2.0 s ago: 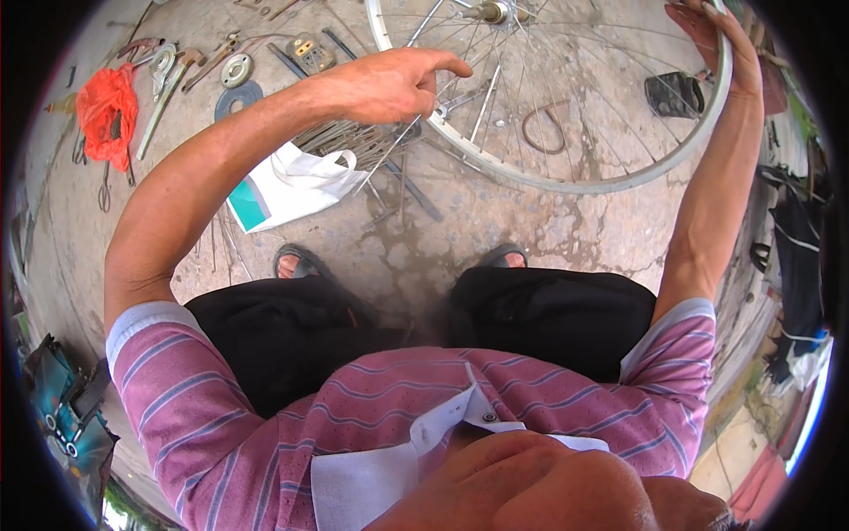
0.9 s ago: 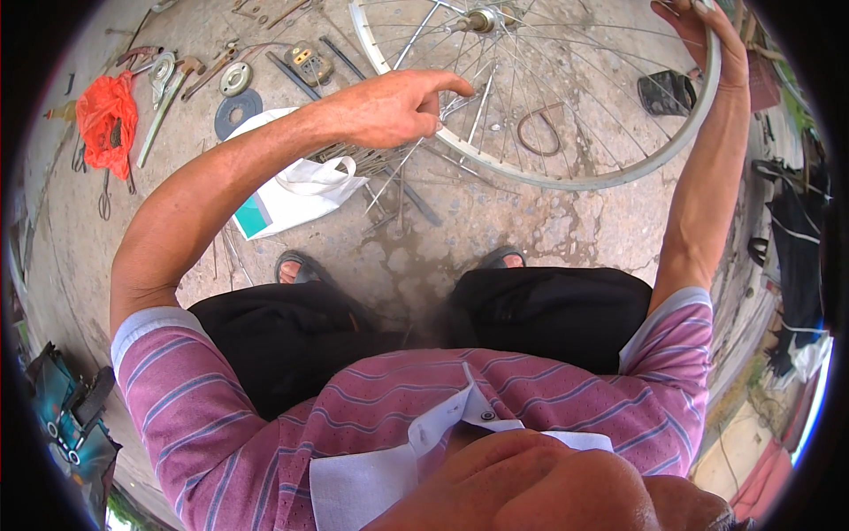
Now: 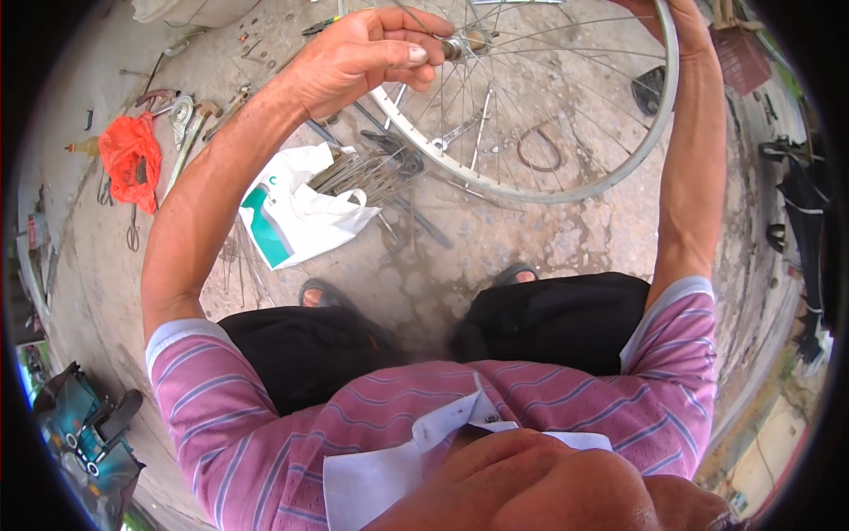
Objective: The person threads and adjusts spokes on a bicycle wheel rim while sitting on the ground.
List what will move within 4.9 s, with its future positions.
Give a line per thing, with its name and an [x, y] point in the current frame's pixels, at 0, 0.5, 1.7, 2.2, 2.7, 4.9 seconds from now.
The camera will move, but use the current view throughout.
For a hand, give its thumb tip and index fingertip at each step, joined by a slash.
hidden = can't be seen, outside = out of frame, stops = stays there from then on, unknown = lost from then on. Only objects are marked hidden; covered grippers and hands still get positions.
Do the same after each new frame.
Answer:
silver spoked bicycle wheel: [501, 53] [495, 54] [480, 42] [477, 46] [477, 47] hidden
left hand: [414, 48]/[449, 35] outside/[422, 2] outside outside outside [359, 76]/[377, 63]

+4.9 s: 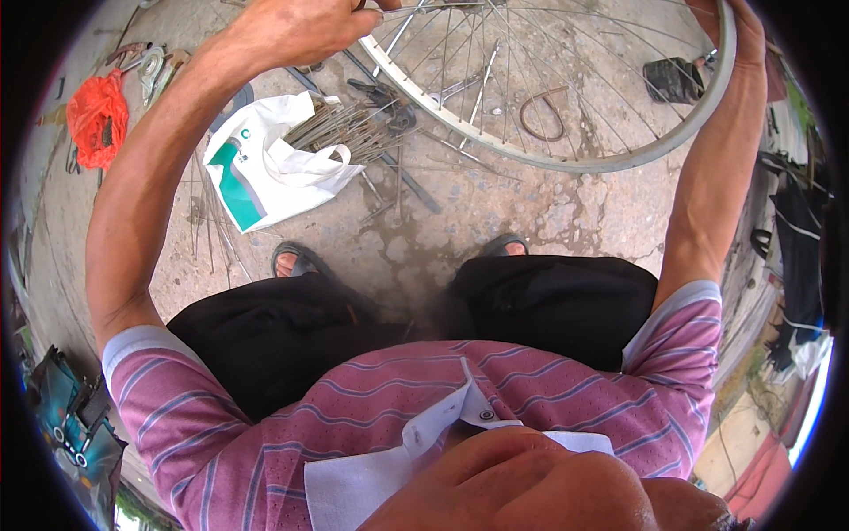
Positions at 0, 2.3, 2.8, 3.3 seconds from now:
silver spoked bicycle wheel: hidden [527, 15] [529, 13] outside
left hand: [357, 12]/[380, 1] outside unknown

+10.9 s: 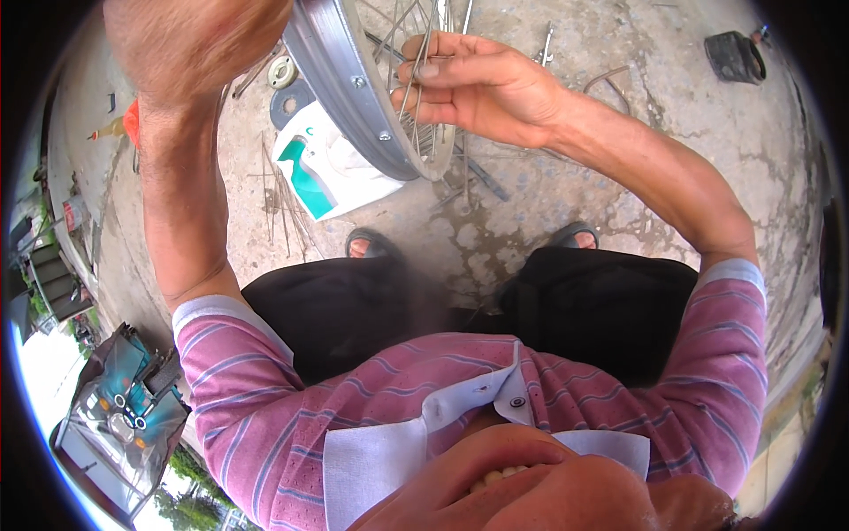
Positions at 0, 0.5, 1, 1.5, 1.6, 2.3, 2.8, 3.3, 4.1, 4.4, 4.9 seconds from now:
silver spoked bicycle wheel: [375, 56] [370, 58] [379, 54] [394, 36] [390, 29] [371, 24] outside [361, 30] [322, 44] [309, 55] [320, 76]
right hand: [430, 62]/[406, 59] [408, 93]/[385, 69] [416, 72]/[397, 59] outside outside outside outside unknown

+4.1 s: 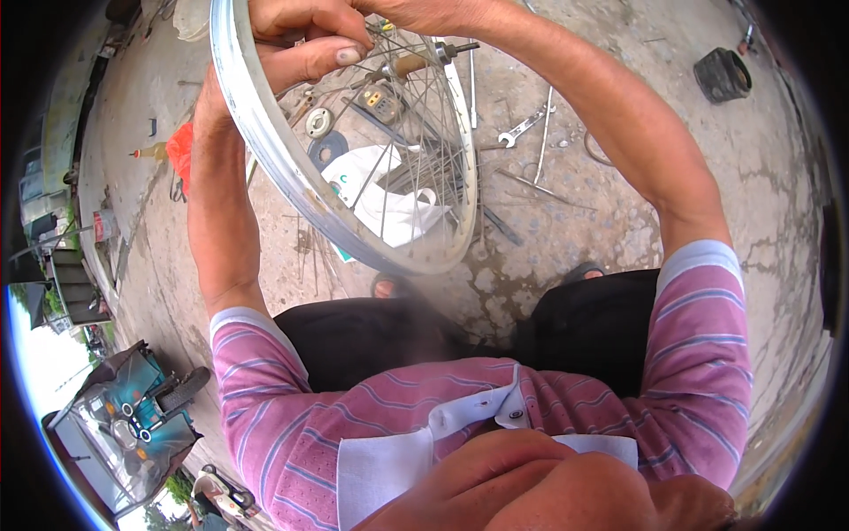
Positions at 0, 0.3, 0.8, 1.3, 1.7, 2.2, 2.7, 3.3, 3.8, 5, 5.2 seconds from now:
silver spoked bicycle wheel: [365, 100] [357, 107] [366, 122] [351, 132] [371, 109] [360, 102] [367, 101] [366, 96] [366, 93] [357, 110] [361, 111]
left hand: [337, 59]/[344, 43] [347, 113]/[354, 88] [256, 184]/[289, 145] [253, 171]/[316, 136] outside outside outside outside outside outside outside
right hand: outside outside outside [360, 12]/[367, 21] outside/[383, 7] outside/[386, 5] outside/[382, 9] outside/[383, 6] outside [341, 16]/[346, 0] [353, 15]/[361, 6]

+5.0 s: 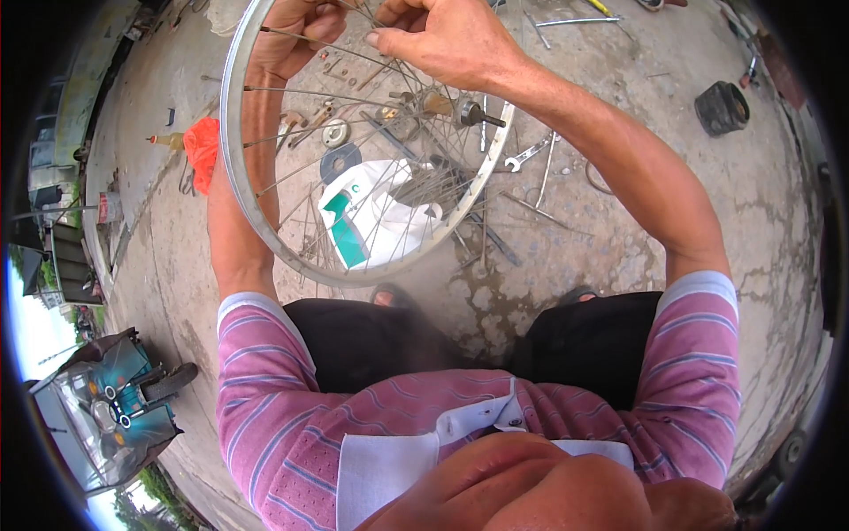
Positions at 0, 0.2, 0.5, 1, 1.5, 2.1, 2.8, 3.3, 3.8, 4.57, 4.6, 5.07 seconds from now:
silver spoked bicycle wheel: [385, 117] [388, 120] [387, 114] [364, 129] [376, 134] [428, 128] [484, 82] [444, 49] [440, 58] [435, 58] [436, 58] [441, 54]
left hand: outside outside outside outside outside outside outside outside outside outside/[416, 3] outside/[414, 3] outside/[408, 5]
right hand: [382, 31]/[386, 18] [392, 32]/[398, 25] [388, 30]/[396, 23] [375, 28]/[378, 26] outside/[392, 21] outside/[421, 19] outside outside [427, 14]/outside [440, 14]/outside [442, 14]/outside [454, 10]/outside

